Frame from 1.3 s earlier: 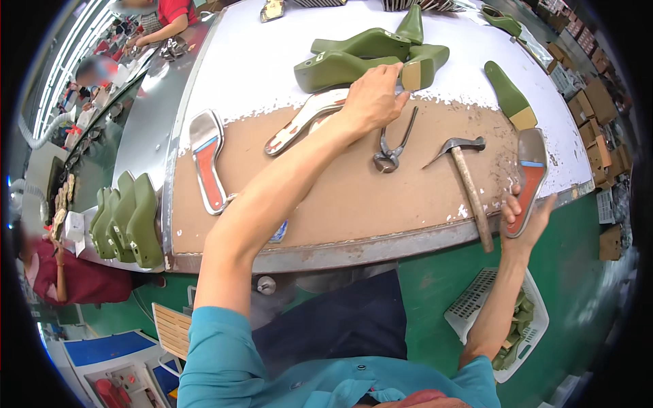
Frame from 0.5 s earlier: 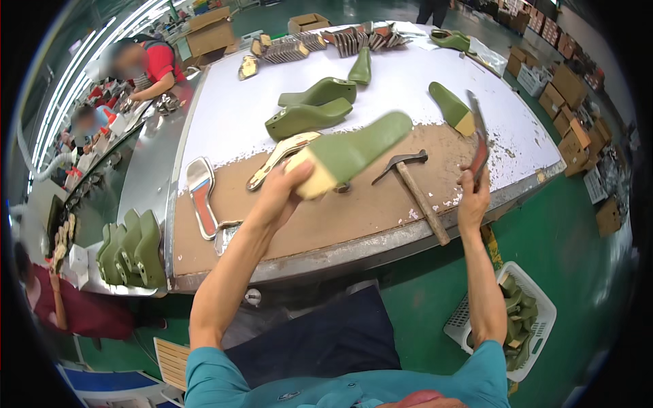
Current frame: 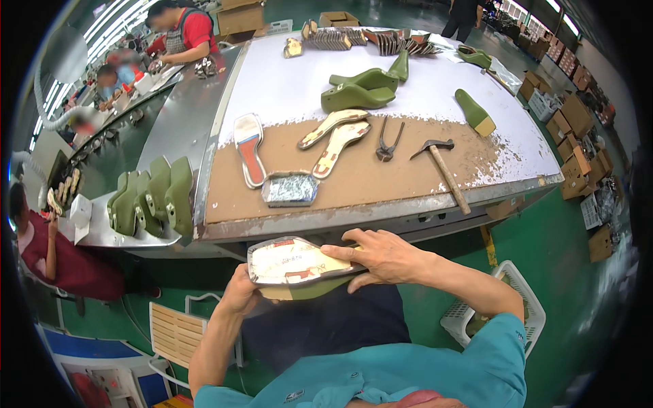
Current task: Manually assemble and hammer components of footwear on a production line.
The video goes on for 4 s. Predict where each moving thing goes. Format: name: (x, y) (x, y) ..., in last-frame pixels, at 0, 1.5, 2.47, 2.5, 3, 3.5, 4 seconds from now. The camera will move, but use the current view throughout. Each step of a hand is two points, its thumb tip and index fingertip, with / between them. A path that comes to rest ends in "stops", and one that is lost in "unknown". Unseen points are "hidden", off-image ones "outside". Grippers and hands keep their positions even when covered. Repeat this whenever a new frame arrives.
red and cream insole: (299, 262) (252, 241) (245, 251) (244, 251) (256, 250) stops
wooden-handled hammer: (446, 171) (446, 171) (446, 171) (446, 171) (448, 160) (395, 179) (382, 212)
left hand: (270, 271)/(279, 261) (304, 179)/(300, 174) (282, 221)/(281, 216) (282, 223)/(281, 219) (295, 231)/(293, 228) (295, 234)/(293, 229) (290, 254)/(281, 226)
right hand: (354, 284)/(323, 247) (297, 246)/(279, 225) (349, 222)/(347, 190) (370, 205)/(374, 178) (462, 184)/(462, 170) (409, 240)/(410, 206) (393, 257)/(394, 225)

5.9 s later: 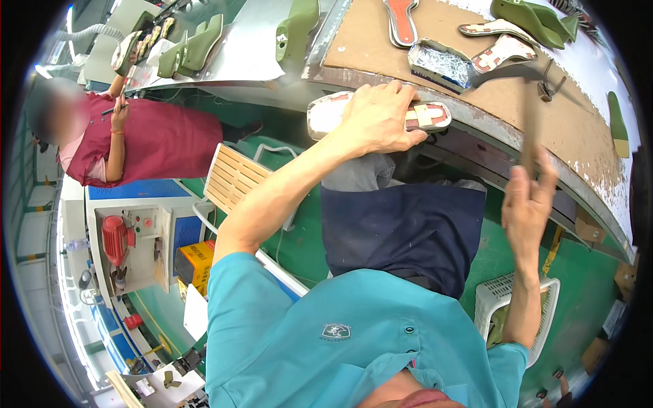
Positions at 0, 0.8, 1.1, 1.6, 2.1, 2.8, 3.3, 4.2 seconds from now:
green shoe last: hidden hidden hidden (343, 26) (334, 39) (290, 29) (234, 27) (230, 33)
wooden-handled hammer: (531, 117) (497, 122) (480, 124) (569, 140) (566, 136) (562, 138) (561, 137) (593, 159)
green shoe last: (529, 21) (529, 21) (529, 21) (529, 21) (529, 21) (529, 21) (529, 21) (515, 20)
red and cream insole: (401, 20) (401, 20) (401, 20) (401, 20) (401, 20) (401, 20) (401, 20) outside
green shoe last: (296, 34) (296, 34) (296, 34) (296, 34) (296, 34) (268, 21) (209, 34) (208, 39)
left hand: (419, 136)/(411, 100) (410, 141)/(398, 105) (412, 140)/(396, 107) (350, 26)/(327, 4) (341, 53)/(318, 54) (275, 42)/(249, 41) (245, 26)/(223, 25) (354, 4)/outside
right hand: (509, 169)/(522, 140) (502, 170)/(511, 138) (490, 169)/(495, 137) (565, 171)/(574, 157) (566, 161)/(573, 150) (565, 166)/(572, 154) (567, 170)/(573, 156) (497, 24)/(497, 6)

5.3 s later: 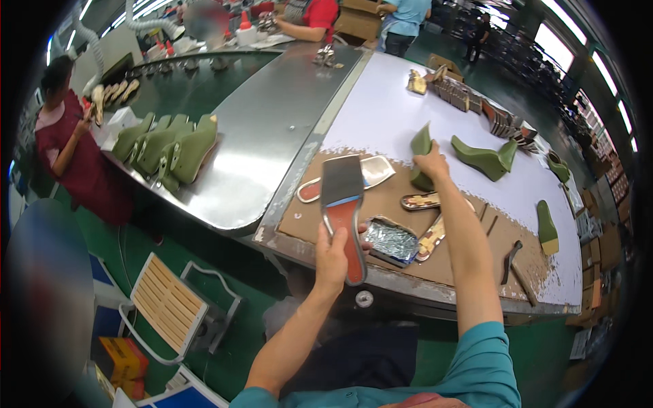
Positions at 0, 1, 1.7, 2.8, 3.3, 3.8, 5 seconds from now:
wooden-handled hammer: (520, 276) (520, 276) (520, 276) (520, 276) (520, 276) (515, 265) (450, 309)
green shoe last: (422, 156) (386, 297) (329, 288) (337, 292) (357, 302) hidden (372, 303)
red and cream insole: (344, 214) (392, 242) (331, 280) (322, 278) (328, 285) (335, 287) (338, 291)
left hand: (340, 226)/(343, 217) (354, 259)/(387, 248) (284, 245)/(278, 225) (388, 220)/(387, 213) (368, 273)/(371, 263) (374, 283)/(372, 277) (359, 299)/(363, 269)
right hand: (414, 159)/(435, 143) (384, 336)/(397, 299) (362, 299)/(366, 272) (357, 300)/(364, 274) (371, 304)/(389, 275) (521, 277)/(527, 264) (453, 334)/(456, 310)

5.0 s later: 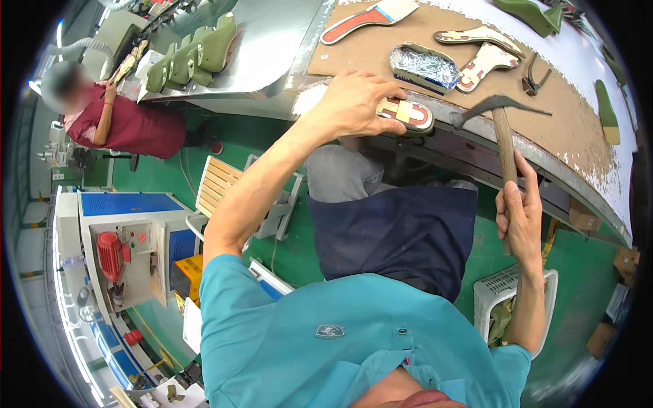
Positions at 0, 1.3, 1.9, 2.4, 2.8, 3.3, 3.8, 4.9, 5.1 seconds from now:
wooden-handled hammer: (505, 148) (473, 100) (471, 125) (478, 119) (570, 141) (572, 139) (574, 133) (584, 148) (584, 148)
green shoe last: (413, 132) hidden (417, 129) (414, 127) (331, 45) (260, 52) (222, 42) (230, 47) (230, 47)
red and cream insole: (363, 108) (360, 113) (360, 112) (366, 110) (306, 17) hidden hidden hidden hidden
green shoe last: (525, 14) (525, 14) (525, 14) (525, 14) (525, 14) (525, 14) (525, 14) (525, 14) (517, 2)
red and cream insole: (479, 37) (479, 37) (479, 37) (479, 37) (479, 37) (479, 37) (479, 37) outside (418, 13)
left hand: (399, 128)/(399, 96) (407, 129)/(398, 96) (406, 132)/(396, 97) (405, 133)/(399, 80) (346, 50)/(312, 21) (274, 57)/(254, 48) (227, 52)/(215, 37) (408, 24)/(398, 12) (404, 28)/(401, 26)
right hand: (510, 181)/(513, 153) (491, 151)/(493, 111) (482, 164)/(488, 129) (480, 163)/(486, 130) (567, 170)/(571, 150) (572, 167)/(572, 151) (578, 167)/(576, 152) (562, 45)/(575, 36) (524, 14)/(533, 12)

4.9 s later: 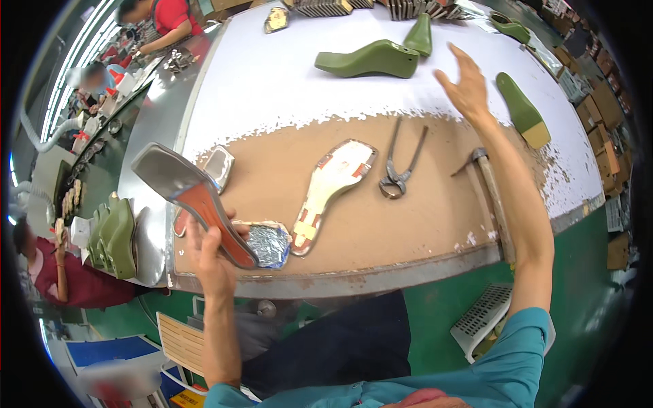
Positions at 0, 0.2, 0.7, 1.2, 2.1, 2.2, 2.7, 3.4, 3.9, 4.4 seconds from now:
wooden-handled hammer: (494, 199) (494, 199) (494, 199) (494, 199) (494, 199) (494, 199) (494, 199) (494, 199) (494, 199) (497, 170)
green shoe last: (371, 60) (361, 59) (314, 105) (175, 297) (200, 368) (212, 341) (243, 326) (233, 327) (236, 334) hidden
red and cream insole: (196, 201) (212, 207) (210, 226) (147, 269) (173, 345) (187, 326) (215, 311) (212, 316) (201, 326) (210, 330)
left hand: (211, 223)/(206, 201) (216, 221)/(221, 206) (207, 226)/(219, 202) (184, 272)/(221, 240) (137, 320)/(150, 279) (148, 292)/(153, 274) (241, 241)/(238, 229) (253, 220)/(252, 212) (234, 297)/(233, 287) (250, 303)/(251, 290)
right hand: (441, 71)/(455, 46) (383, 62)/(396, 49) (356, 108)/(358, 121) (237, 328)/(228, 288) (262, 329)/(258, 303) (266, 311)/(251, 297) (282, 305)/(257, 289) (272, 306)/(248, 290) (274, 312)/(252, 292) (499, 177)/(505, 158)

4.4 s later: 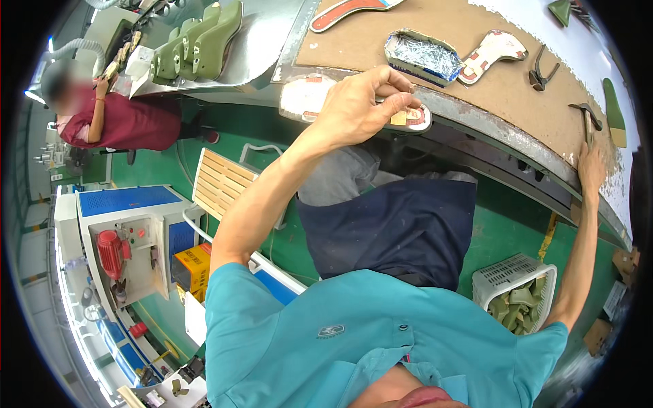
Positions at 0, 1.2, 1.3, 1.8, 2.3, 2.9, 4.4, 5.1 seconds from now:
wooden-handled hammer: (589, 131) (480, 125) (496, 118) (562, 149) (476, 117) (577, 104) (560, 133) (586, 143)
green shoe last: hidden hidden hidden hidden hidden hidden (400, 108) (235, 26)
left hand: (407, 99)/(405, 91) (416, 114)/(410, 103) (414, 118)/(408, 99) (393, 129)/(396, 93) (396, 131)/(397, 95) (402, 130)/(399, 94) (379, 118)/(374, 71) (251, 42)/(227, 30)
right hand: (587, 139)/(594, 130) (498, 167)/(498, 131) (507, 167)/(512, 128) (541, 202)/(555, 166) (504, 167)/(505, 125) (520, 167)/(536, 128) (561, 165)/(567, 143) (580, 174)/(581, 160)

